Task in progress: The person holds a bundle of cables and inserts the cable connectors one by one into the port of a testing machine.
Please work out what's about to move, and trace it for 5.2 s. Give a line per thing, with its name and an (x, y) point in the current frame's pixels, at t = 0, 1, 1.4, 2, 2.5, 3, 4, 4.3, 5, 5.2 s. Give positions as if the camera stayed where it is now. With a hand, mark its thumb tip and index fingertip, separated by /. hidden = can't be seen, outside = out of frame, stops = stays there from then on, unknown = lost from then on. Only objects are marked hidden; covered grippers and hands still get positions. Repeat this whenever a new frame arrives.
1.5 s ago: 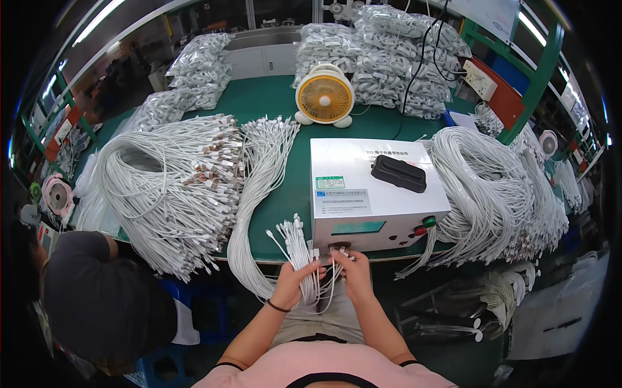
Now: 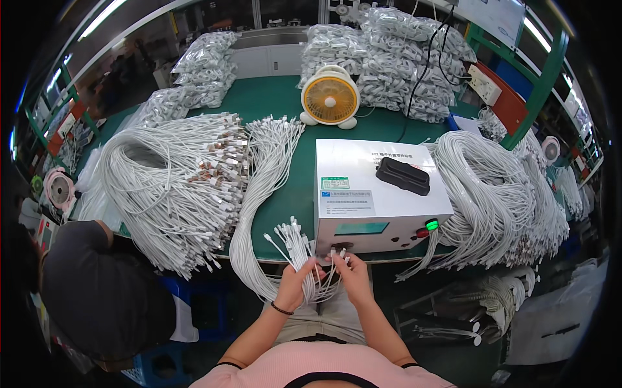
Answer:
left hand: (315, 263)/(315, 260) (309, 260)/(307, 252) (309, 257)/(311, 255) (314, 266)/(315, 264) (313, 262)/(313, 259) (322, 272)/(321, 269) (292, 250)/(310, 246) (297, 256)/(314, 247) (311, 257)/(313, 254) (314, 259)/(314, 253)
right hand: (333, 257)/(329, 259) (336, 256)/(333, 256) (336, 251)/(334, 255) (333, 258)/(331, 258) (336, 254)/(334, 255) (325, 265)/(322, 268) (321, 266)/(320, 269) (311, 271)/(313, 270) (335, 255)/(334, 260) (335, 251)/(334, 257)

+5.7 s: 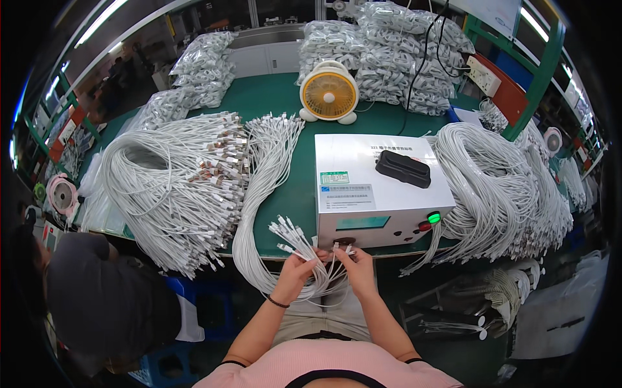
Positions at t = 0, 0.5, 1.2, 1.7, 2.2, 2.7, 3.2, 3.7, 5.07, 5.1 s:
left hand: (317, 260)/(319, 251) (311, 252)/(315, 249) (322, 270)/(324, 264) (316, 256)/(321, 252) (315, 258)/(320, 254) (314, 252)/(317, 248) (322, 265)/(324, 260) (321, 258)/(320, 253) (322, 267)/(326, 263) (322, 267)/(326, 263)

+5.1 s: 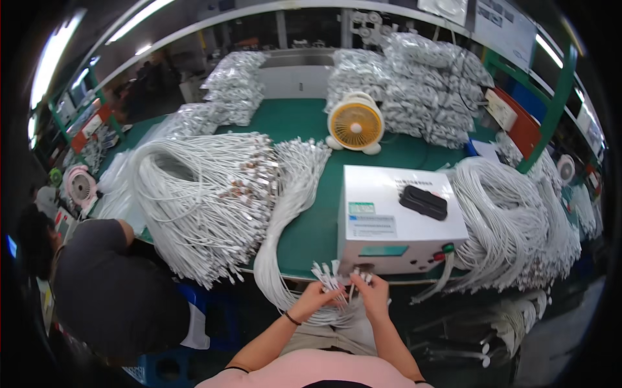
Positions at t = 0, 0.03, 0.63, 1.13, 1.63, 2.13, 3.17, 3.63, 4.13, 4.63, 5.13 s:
left hand: (340, 289)/(344, 287) (340, 289)/(344, 286) (341, 277)/(344, 274) (342, 279)/(345, 276) (344, 279)/(346, 275) (344, 279)/(346, 274) (342, 279)/(343, 273) (339, 281)/(343, 277) (338, 277)/(342, 274) (335, 281)/(340, 277) (338, 280)/(337, 278)

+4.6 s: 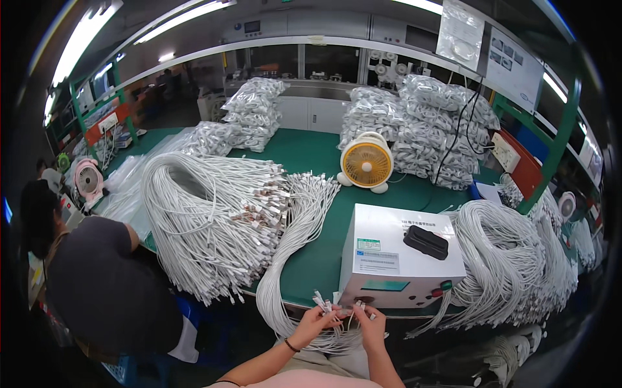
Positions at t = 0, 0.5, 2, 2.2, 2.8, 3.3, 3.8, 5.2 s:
left hand: (334, 311)/(339, 308) (337, 311)/(336, 308) (340, 310)/(342, 310) (339, 308)/(343, 308) (347, 315)/(348, 315) (344, 318)/(343, 321) (343, 310)/(340, 310) (337, 308)/(345, 304)

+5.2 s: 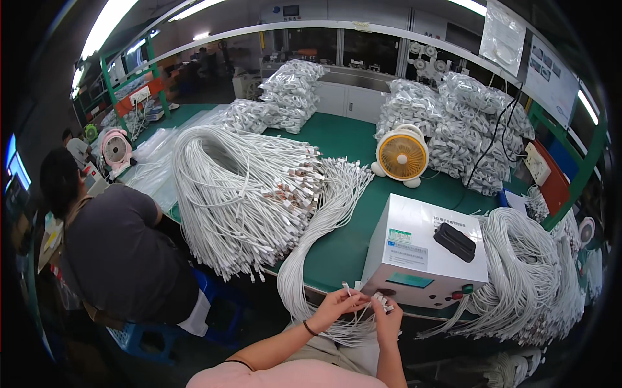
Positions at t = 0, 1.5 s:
right hand: (370, 301)/(372, 300) (384, 292)/(382, 296)

